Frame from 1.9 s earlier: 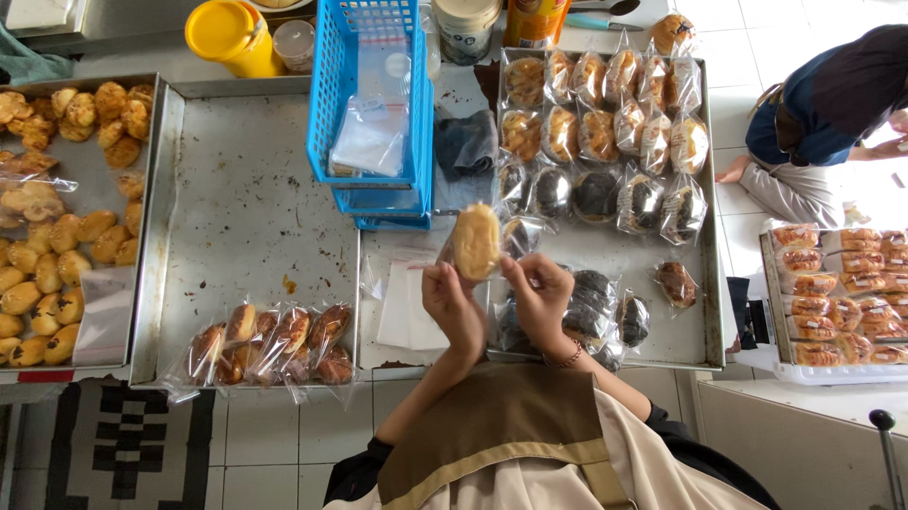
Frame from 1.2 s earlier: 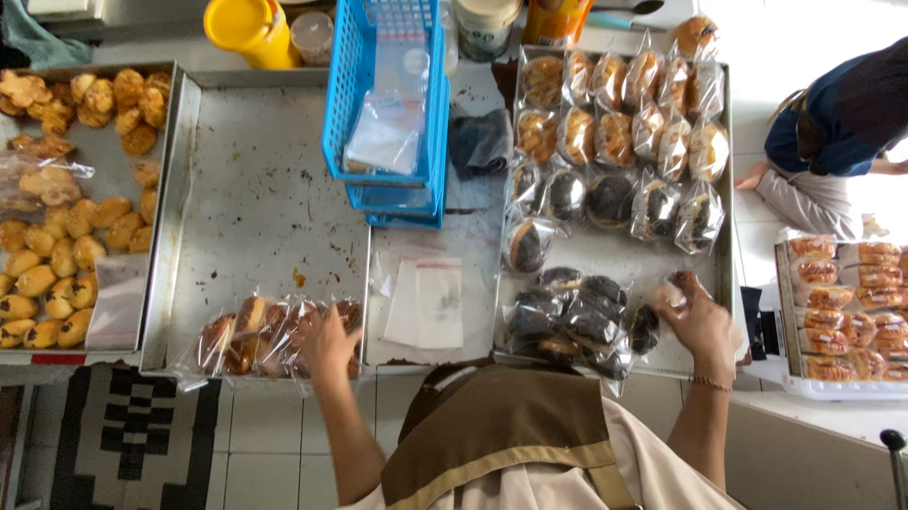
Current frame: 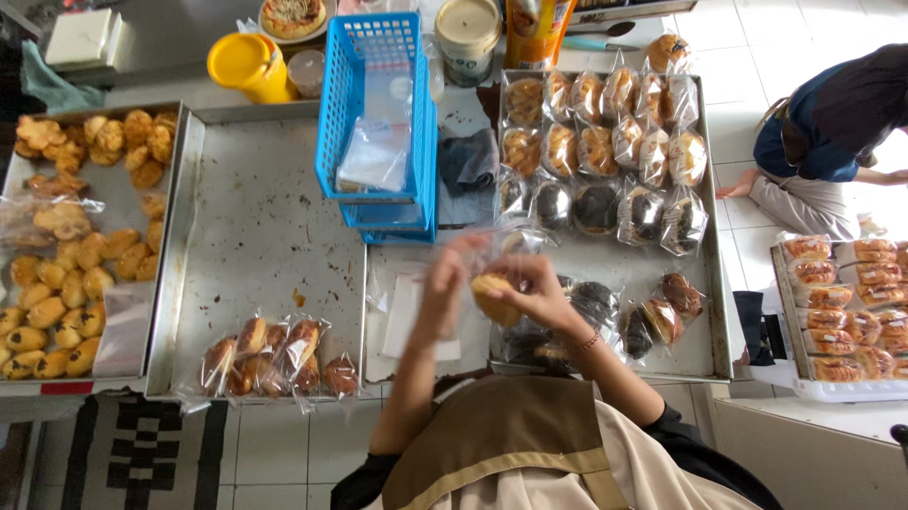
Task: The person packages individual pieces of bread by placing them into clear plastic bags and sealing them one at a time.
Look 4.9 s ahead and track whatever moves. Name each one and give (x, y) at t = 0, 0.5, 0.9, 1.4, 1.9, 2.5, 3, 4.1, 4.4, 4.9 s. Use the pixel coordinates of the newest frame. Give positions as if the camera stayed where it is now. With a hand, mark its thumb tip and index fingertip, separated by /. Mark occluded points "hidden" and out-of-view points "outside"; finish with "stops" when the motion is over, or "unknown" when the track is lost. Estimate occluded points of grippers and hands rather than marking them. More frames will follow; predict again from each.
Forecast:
bagged oval bread roll: (495, 297) (488, 291) (488, 294) (484, 292) (480, 297) (487, 292) (485, 303) (455, 256) (490, 272) (491, 278)
left hand: (459, 263)/(480, 265) (454, 265)/(479, 250) (463, 268)/(476, 254) (455, 273)/(463, 263) (444, 272)/(456, 272) (461, 276)/(467, 271) (454, 267)/(468, 263) (480, 260)/(458, 252) (458, 257)/(450, 230) (466, 256)/(475, 233)
right hand: (490, 292)/(484, 278) (490, 259)/(499, 252) (492, 262)/(492, 258) (489, 259)/(489, 249) (495, 258)/(500, 258) (500, 265)/(498, 261) (530, 227)/(528, 228) (472, 283)/(471, 254) (480, 291)/(479, 282) (510, 245)/(505, 245)

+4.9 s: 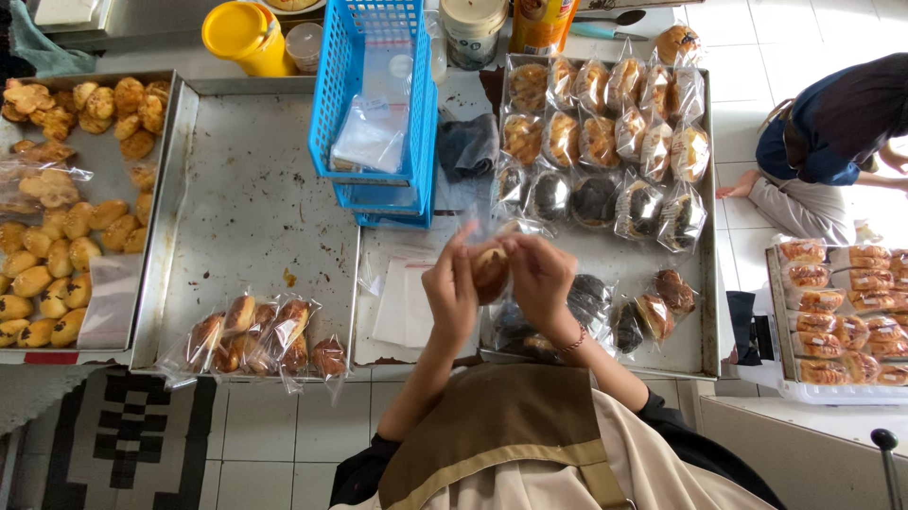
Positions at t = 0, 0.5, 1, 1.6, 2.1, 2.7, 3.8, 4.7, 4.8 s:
bagged oval bread roll: (490, 272) (501, 270) (496, 271) (481, 211) (476, 241) (662, 291) (616, 262) stops
left hand: (465, 249)/(474, 227) (485, 253)/(492, 232) (458, 246)/(468, 241) (438, 247)/(447, 226) (439, 258)/(461, 244) (562, 388)/(587, 395) (591, 428)/(609, 432) (271, 355)/(260, 338) (279, 355)/(263, 336)
right hand: (509, 239)/(505, 240) (529, 242)/(512, 245) (529, 236)/(511, 245) (513, 241)/(506, 249) (509, 246)/(519, 266) (640, 297)/(680, 290) (399, 358)/(396, 353) (440, 235)/(433, 231) (426, 238)/(439, 240)

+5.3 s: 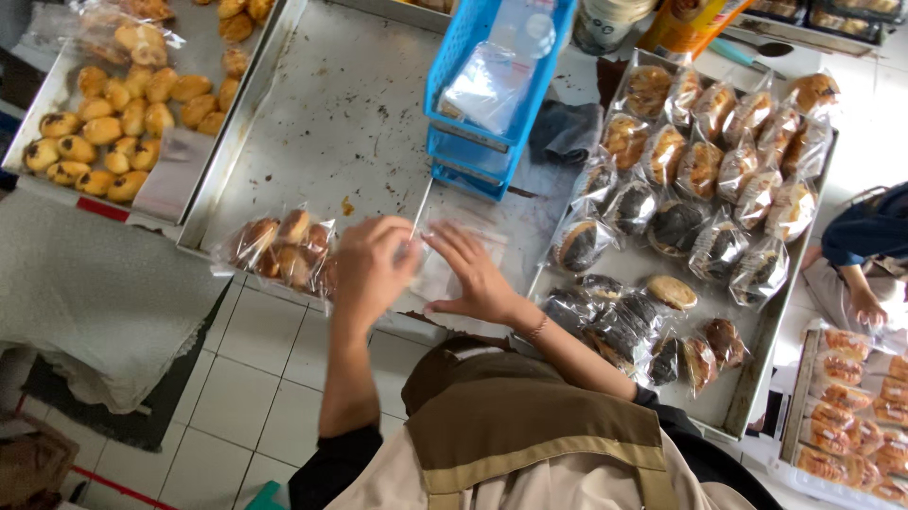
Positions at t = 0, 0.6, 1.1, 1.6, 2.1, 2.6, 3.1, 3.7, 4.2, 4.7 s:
bagged glazed bread roll: (402, 255) (549, 264) (554, 269) (559, 275) (587, 243) (570, 273) (598, 208) (596, 248) (722, 339) (737, 344)
left hand: (408, 243)/(404, 242) (551, 222)/(571, 222) (577, 247)/(579, 222) (562, 234)/(562, 221) (599, 280)/(584, 253) (551, 233)/(568, 233) (552, 235)/(558, 237) (545, 233)/(550, 230) (366, 281)/(329, 255) (389, 327)/(382, 300)
right hand: (435, 304)/(436, 239) (592, 251)/(587, 225) (592, 250)/(605, 235) (722, 226)/(722, 209) (558, 257)/(564, 241) (597, 264)/(605, 255) (613, 251)/(605, 250) (598, 271)/(618, 238) (691, 339)/(741, 342) (696, 299)/(722, 297)

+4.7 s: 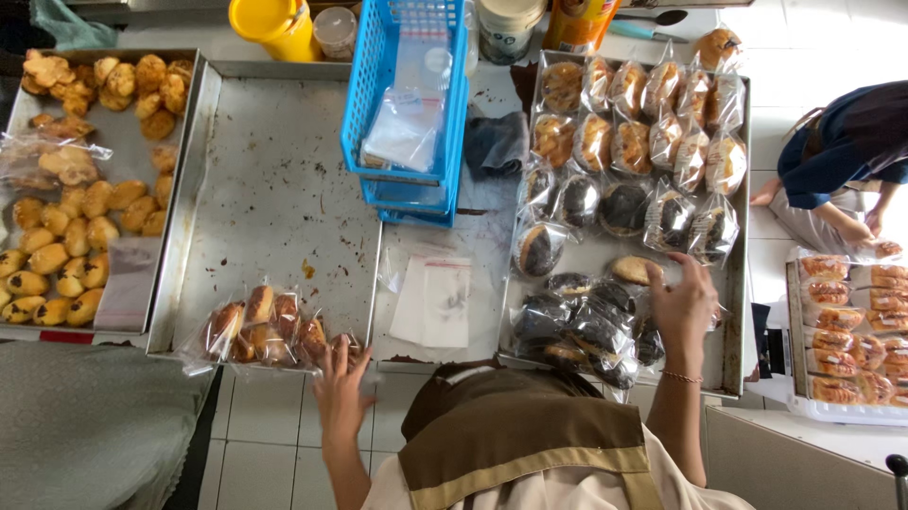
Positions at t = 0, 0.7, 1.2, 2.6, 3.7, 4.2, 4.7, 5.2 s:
bagged brown bread roll: (345, 351) (517, 293) (530, 296) (542, 285) (524, 283) (533, 261) (527, 234) (506, 264)
left hand: (367, 376)/(353, 351) (465, 284)/(492, 238) (441, 270)/(482, 201) (527, 265)/(524, 238) (507, 252)/(524, 252) (493, 235)/(498, 234) (491, 254)/(496, 267) (472, 246)/(479, 246)
right hand: (649, 269)/(673, 260) (504, 297)/(511, 243) (528, 258)/(512, 246) (539, 251)/(541, 229) (514, 317)/(519, 296) (560, 253)/(558, 247) (559, 257)/(553, 268) (533, 271)/(537, 253)

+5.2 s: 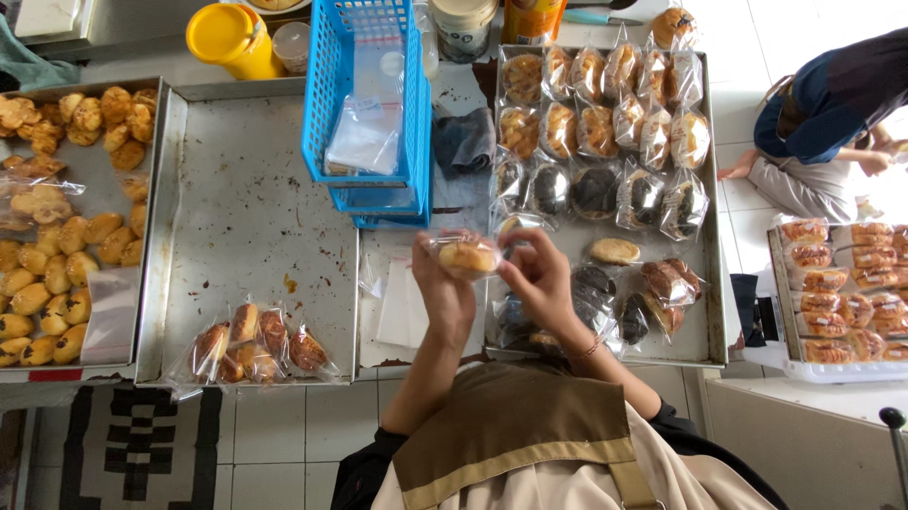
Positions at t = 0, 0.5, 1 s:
bagged brown bread roll: (468, 258) (665, 275) (673, 285)
left hand: (438, 245)/(445, 243) (358, 291)/(338, 280) (331, 374)/(328, 380)
right hand: (498, 263)/(501, 245) (652, 262)/(656, 260) (614, 257)/(620, 255)

